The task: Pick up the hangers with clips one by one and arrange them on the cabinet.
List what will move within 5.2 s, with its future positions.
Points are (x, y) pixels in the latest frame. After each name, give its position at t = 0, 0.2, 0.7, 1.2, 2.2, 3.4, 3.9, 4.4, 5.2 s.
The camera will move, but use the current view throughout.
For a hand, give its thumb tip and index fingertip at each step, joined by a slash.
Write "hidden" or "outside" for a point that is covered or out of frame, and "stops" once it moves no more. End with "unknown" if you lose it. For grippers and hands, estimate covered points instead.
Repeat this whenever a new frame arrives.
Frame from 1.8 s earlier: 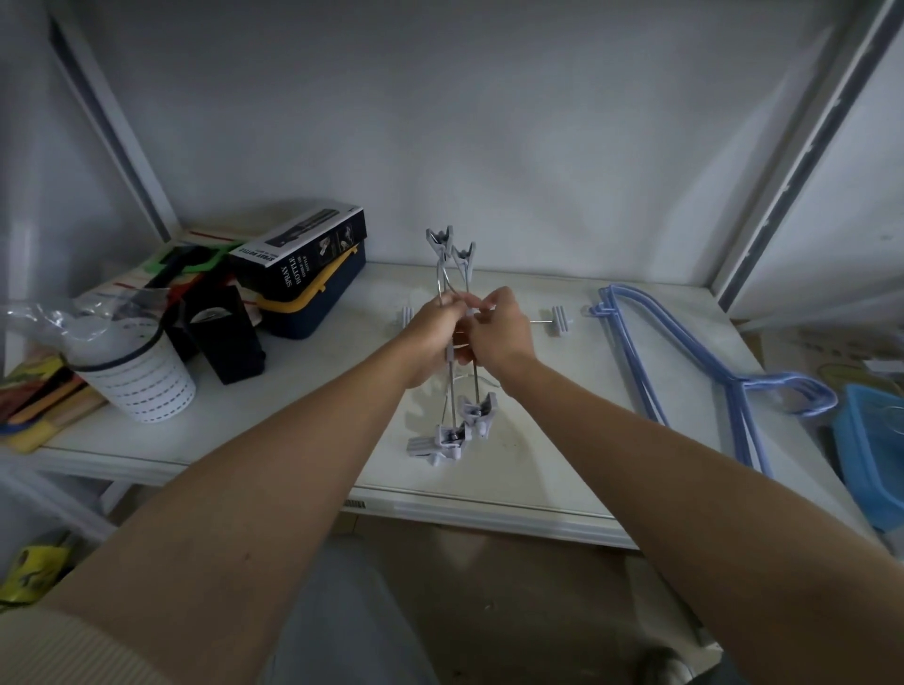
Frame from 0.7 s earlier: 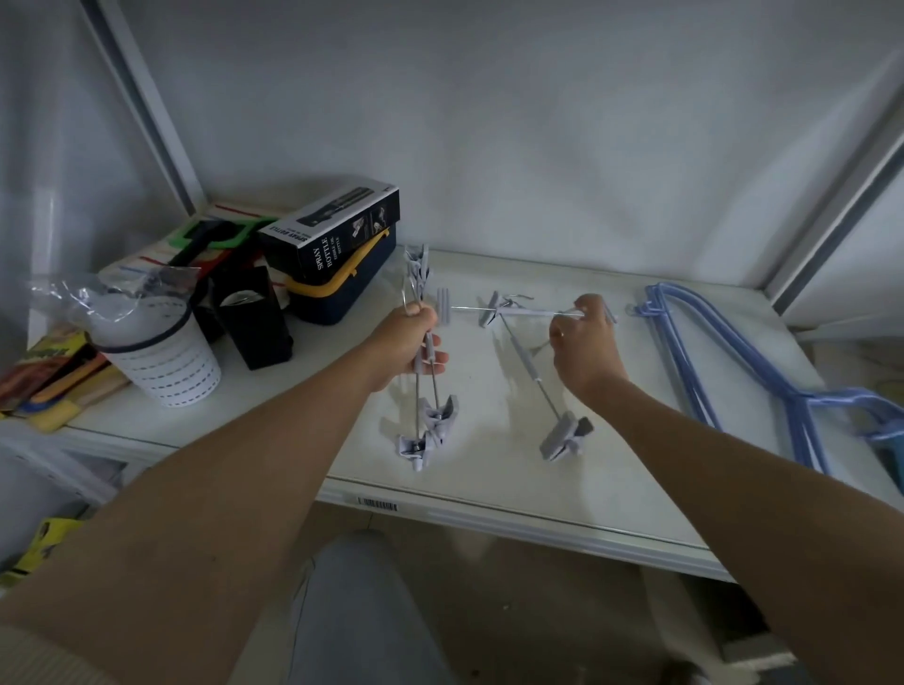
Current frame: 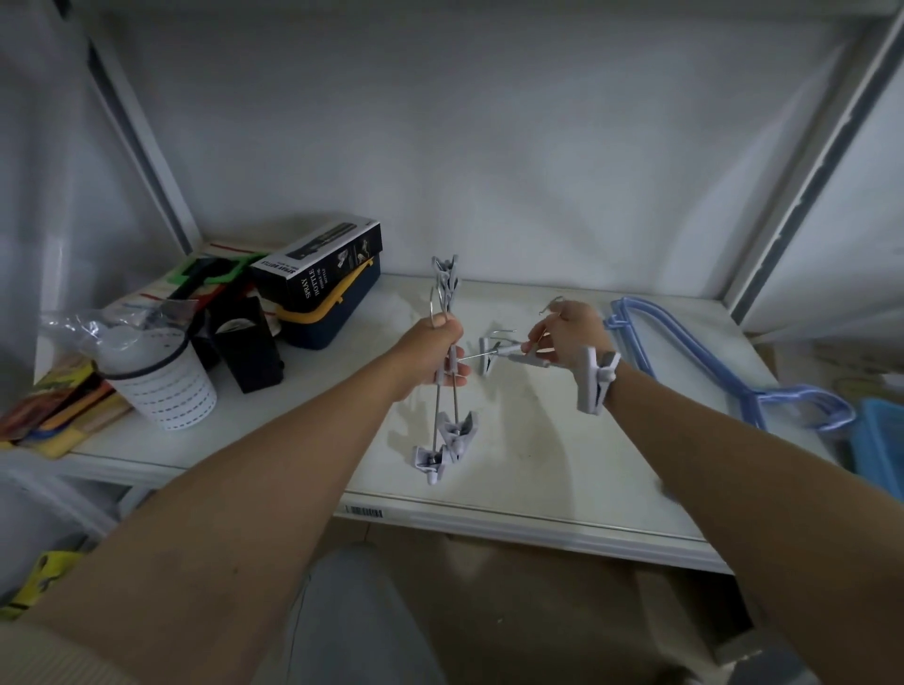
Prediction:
white clip hanger: (439, 370) (443, 369) (448, 398) (456, 373) (480, 363) (388, 351) (444, 344) (474, 342) (407, 360)
white clip hanger: (453, 360) (457, 360) (462, 389) (469, 369) (491, 358) (404, 345) (460, 336) (487, 334) (423, 356)
white clip hanger: (525, 357) (535, 350) (547, 342) (550, 346) (502, 353) (407, 336) (449, 339) (490, 331) (437, 349)
white clip hanger: (531, 345) (531, 345) (531, 345) (531, 345) (531, 345) (524, 333) (485, 329) (520, 327) (454, 353)
left hand: (459, 326)/(465, 333) (465, 328)/(470, 335) (475, 361)/(482, 373) (474, 328)/(475, 355) (496, 325)/(520, 319) (415, 314)/(417, 328) (462, 304)/(482, 301) (500, 292)/(509, 295) (444, 321)/(446, 327)
right hand: (554, 316)/(540, 319) (549, 307)/(533, 303) (554, 319)/(539, 314) (556, 317)/(542, 311) (496, 302)/(474, 301) (517, 318)/(518, 335) (469, 283)/(452, 276) (494, 276)/(476, 280) (438, 333)/(417, 336)

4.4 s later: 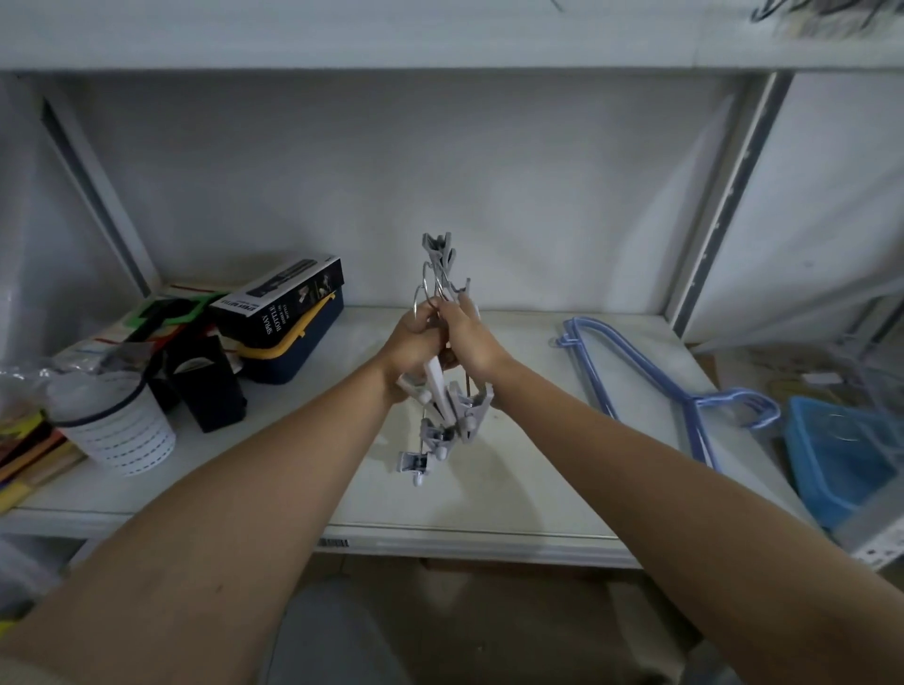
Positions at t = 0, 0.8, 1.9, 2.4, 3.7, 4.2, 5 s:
white clip hanger: (427, 367) (366, 388) (352, 411) (353, 423) (347, 413) stops
white clip hanger: (439, 359) (382, 383) (381, 404) (382, 415) (376, 410) (376, 410) (378, 419)
white clip hanger: (442, 356) (396, 376) (441, 418) (423, 426) (414, 416) (413, 420) (421, 423)
white clip hanger: (465, 350) (408, 379) (454, 416) (442, 420) (455, 415) stops
left hand: (450, 318)/(457, 321) (400, 348)/(402, 355) (378, 393)/(382, 395) (383, 411)/(378, 415) (411, 425)/(404, 423) (338, 401)/(341, 419) (370, 449)/(369, 451)
right hand: (442, 305)/(427, 309) (396, 360)/(375, 364) (451, 406)/(442, 396) (434, 397)/(431, 401) (456, 405)/(447, 402) (435, 377)/(423, 365) (395, 389)/(396, 392)

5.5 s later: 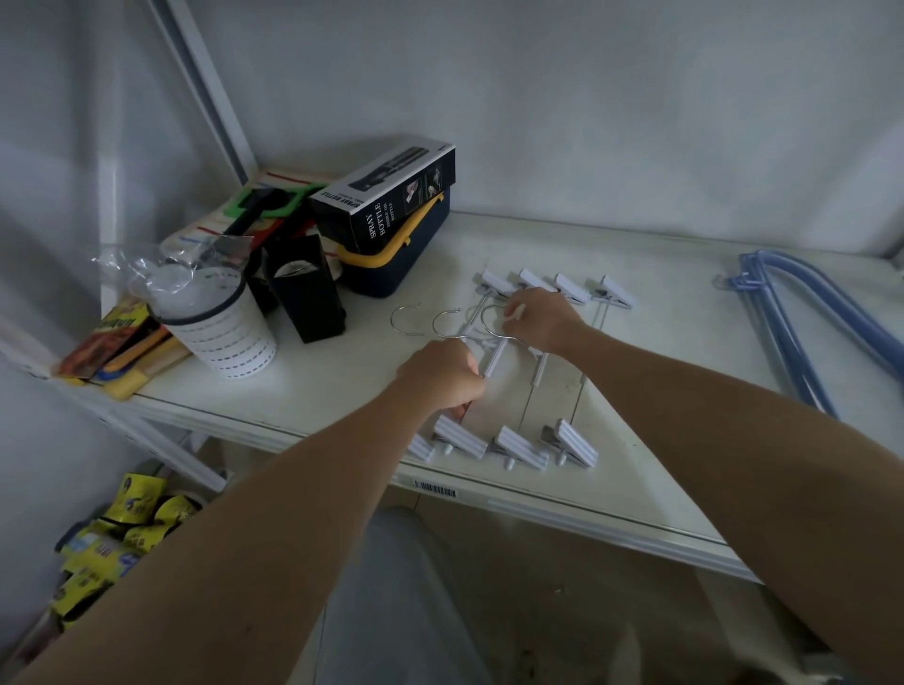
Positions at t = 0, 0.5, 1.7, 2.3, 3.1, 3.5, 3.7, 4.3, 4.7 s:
white clip hanger: (540, 369) (539, 364) (542, 373) (554, 384) (553, 380) (539, 370) stops
white clip hanger: (588, 367) (588, 366) (639, 384) (639, 384) (639, 384) (649, 386) (649, 386) (637, 391) (618, 398)
left hand: (468, 394)/(468, 399) (512, 375)/(508, 389) (539, 398)/(529, 401) (551, 416)/(546, 416) (567, 392)/(550, 401) (650, 410)/(624, 423) (641, 417)/(635, 421) (620, 421)/(629, 434) (595, 427)/(603, 443)
right hand: (506, 325)/(502, 321) (595, 330)/(608, 306) (576, 318)/(566, 331) (592, 341)/(583, 350) (614, 302)/(615, 303) (655, 330)/(656, 333) (648, 332)/(651, 331) (635, 320)/(641, 325) (627, 341)/(625, 344)

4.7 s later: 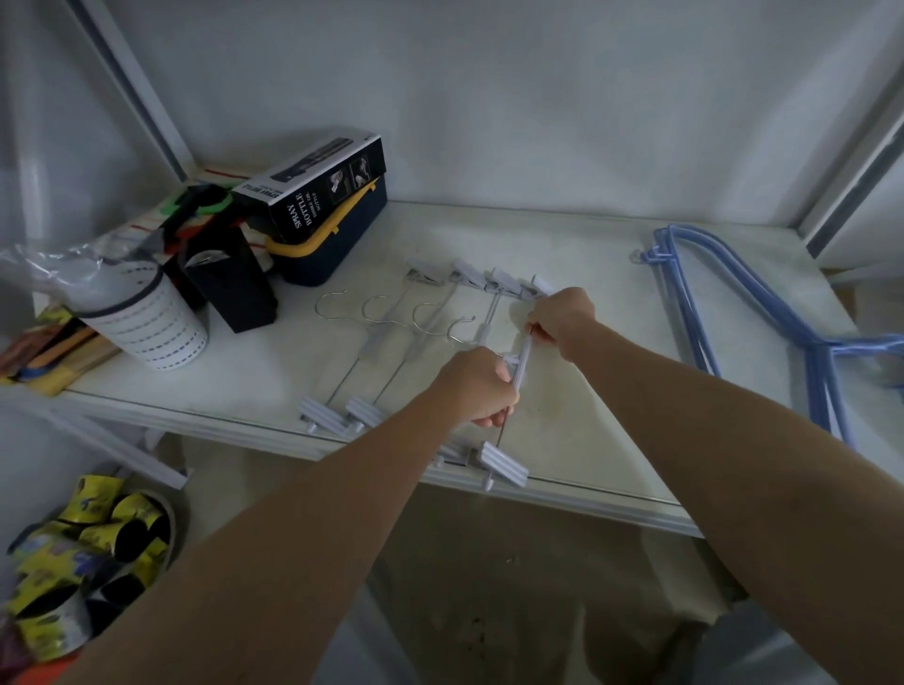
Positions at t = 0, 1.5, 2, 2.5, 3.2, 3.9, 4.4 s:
white clip hanger: (374, 339) (380, 331) (375, 325) (358, 328) (365, 330) (373, 325) (372, 322)
white clip hanger: (521, 367) (515, 361) (508, 348) stops
left hand: (503, 395)/(509, 410) (353, 344)/(357, 357) (360, 332)/(364, 337) (391, 359)/(388, 362) (347, 339)/(346, 340) (375, 324)/(375, 326) (397, 335)/(400, 348)
right hand: (542, 316)/(538, 318) (540, 317)/(536, 311) (524, 305)/(523, 301) (524, 319)/(521, 318) (526, 314)/(518, 312) (519, 317)/(514, 315) (519, 322)/(514, 319)

